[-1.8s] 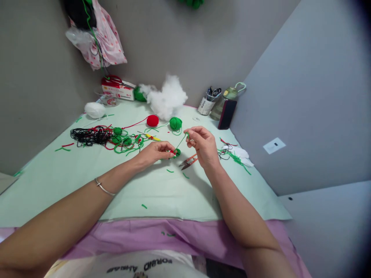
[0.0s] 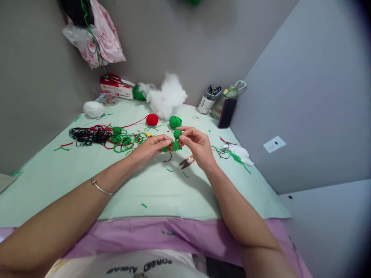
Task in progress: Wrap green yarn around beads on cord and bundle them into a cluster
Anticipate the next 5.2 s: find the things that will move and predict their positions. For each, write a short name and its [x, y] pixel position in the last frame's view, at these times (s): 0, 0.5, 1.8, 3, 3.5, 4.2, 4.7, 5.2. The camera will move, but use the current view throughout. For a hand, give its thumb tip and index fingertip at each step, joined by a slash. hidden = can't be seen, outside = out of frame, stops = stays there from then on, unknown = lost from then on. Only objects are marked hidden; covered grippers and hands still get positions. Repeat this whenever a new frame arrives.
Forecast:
small green crocheted piece with red trim: [176, 141] [170, 144] [174, 147] [173, 151] stops
left hand: [173, 142]/[172, 147] [171, 141]/[169, 143] [174, 144]/[171, 146] [175, 149]/[171, 148] [175, 149]/[170, 149] [175, 148]/[171, 148] [174, 145]/[172, 145] [174, 145]/[172, 146]
right hand: [180, 136]/[183, 141] [176, 139]/[180, 143] [182, 149]/[183, 151] [179, 141]/[180, 143] [178, 143]/[178, 145] [177, 144]/[174, 147] [178, 140]/[179, 144] [175, 140]/[176, 147]

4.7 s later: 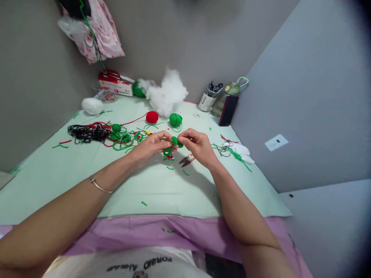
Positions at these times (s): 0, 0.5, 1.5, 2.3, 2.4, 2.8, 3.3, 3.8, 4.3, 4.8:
small green crocheted piece with red trim: [172, 146] [171, 148] [169, 150] [169, 142] [169, 142] [168, 141] [170, 150] [172, 160] [169, 149] [166, 144]
left hand: [174, 143]/[172, 143] [175, 143]/[172, 144] [174, 143]/[172, 143] [173, 141]/[168, 145] [173, 141]/[168, 145] [166, 135]/[160, 140] [173, 140]/[165, 145] [179, 153]/[174, 154] [174, 140]/[175, 141] [171, 134]/[171, 141]
right hand: [179, 137]/[179, 142] [176, 138]/[176, 145] [173, 141]/[174, 141] [173, 141]/[176, 144] [174, 141]/[175, 143] [178, 143]/[178, 149] [183, 133]/[184, 138] [183, 132]/[187, 137] [188, 130]/[187, 127] [189, 128]/[189, 127]

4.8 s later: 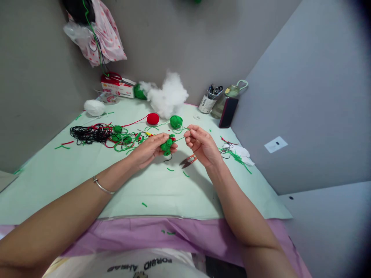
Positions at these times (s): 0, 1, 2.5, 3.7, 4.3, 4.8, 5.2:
small green crocheted piece with red trim: [167, 145] [170, 143] [171, 142] [168, 146] [173, 147] [172, 151] [168, 152]
thin sewing needle: [185, 128] [182, 132] [174, 138] [172, 139] [174, 138] hidden hidden
left hand: [171, 136]/[171, 142] [169, 136]/[168, 136] [169, 134]/[167, 139] [170, 134]/[169, 139] [174, 140]/[172, 139] [174, 143]/[170, 144] [172, 144]/[168, 143]
right hand: [190, 130]/[189, 129] [183, 134]/[185, 136] [179, 140]/[175, 141] [180, 140]/[173, 140] [176, 141]/[177, 140] [174, 143]/[171, 145] [173, 145]/[168, 146]

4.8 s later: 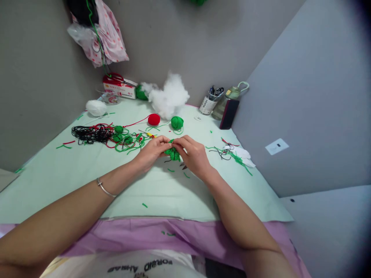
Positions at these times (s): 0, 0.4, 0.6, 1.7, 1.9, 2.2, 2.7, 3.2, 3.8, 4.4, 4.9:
small green crocheted piece with red trim: [173, 152] [170, 153] [167, 152] [167, 153] [167, 159] [169, 158] [170, 151] [167, 143] stops
thin sewing needle: hidden hidden hidden hidden [176, 141] [180, 135] [186, 128] [174, 141] stops
left hand: [176, 144]/[171, 145] [173, 145]/[169, 144] [172, 144]/[168, 144] [178, 148]/[174, 148] [178, 151]/[173, 155] [179, 156]/[176, 156] [175, 143]/[175, 143] [171, 139]/[168, 137] stops
right hand: [176, 144]/[172, 146] [175, 145]/[169, 147] [173, 145]/[169, 146] [174, 142]/[174, 144] [174, 139]/[176, 143] [180, 135]/[182, 138] [187, 133]/[187, 133] [176, 141]/[177, 143] [175, 145]/[175, 147] stops

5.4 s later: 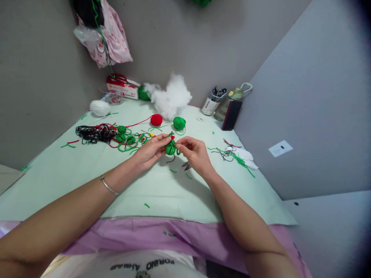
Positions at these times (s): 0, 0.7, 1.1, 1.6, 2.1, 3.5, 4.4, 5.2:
small green crocheted piece with red trim: [172, 146] [171, 150] [169, 157] [170, 157] [171, 161] [167, 147] [170, 150] [172, 151]
thin sewing needle: [176, 144] [177, 143] [178, 145] [180, 144] [190, 132] [179, 142] stops
left hand: [173, 138]/[170, 138] [178, 144]/[174, 144] [179, 150]/[178, 151] [182, 151]/[176, 155] [183, 155]/[177, 158] [175, 141]/[174, 140] [176, 145]/[176, 145] [177, 145]/[177, 145]
right hand: [176, 145]/[177, 147] [176, 145]/[177, 141] [179, 144]/[179, 147] [181, 143]/[181, 147] [190, 134]/[193, 139] [184, 145]/[182, 148] [183, 144]/[181, 148] [184, 140]/[180, 141]

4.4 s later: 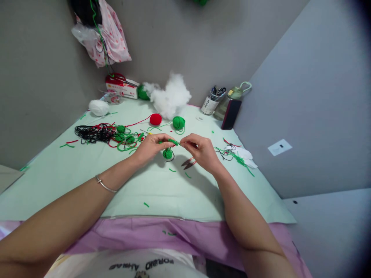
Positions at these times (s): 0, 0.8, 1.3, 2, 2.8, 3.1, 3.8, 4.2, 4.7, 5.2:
small green crocheted piece with red trim: [169, 149] [171, 151] [170, 149] [172, 153] [170, 162] [172, 163] [170, 158] [170, 160] [172, 156] [172, 148]
left hand: [175, 144]/[175, 144] [176, 145]/[176, 145] [176, 143]/[175, 144] [179, 148]/[177, 148] [181, 158]/[173, 160] [183, 157]/[174, 161] [181, 152]/[172, 156] [184, 158]/[172, 161] [179, 149]/[178, 150] [175, 144]/[173, 142]
right hand: [182, 144]/[180, 147] [183, 140]/[179, 140] [182, 141]/[182, 140] [180, 144]/[182, 148] [180, 150]/[180, 152] [187, 132]/[187, 138] [175, 142]/[177, 145] [176, 138]/[179, 142] [193, 143]/[191, 144] [192, 161]/[191, 163]

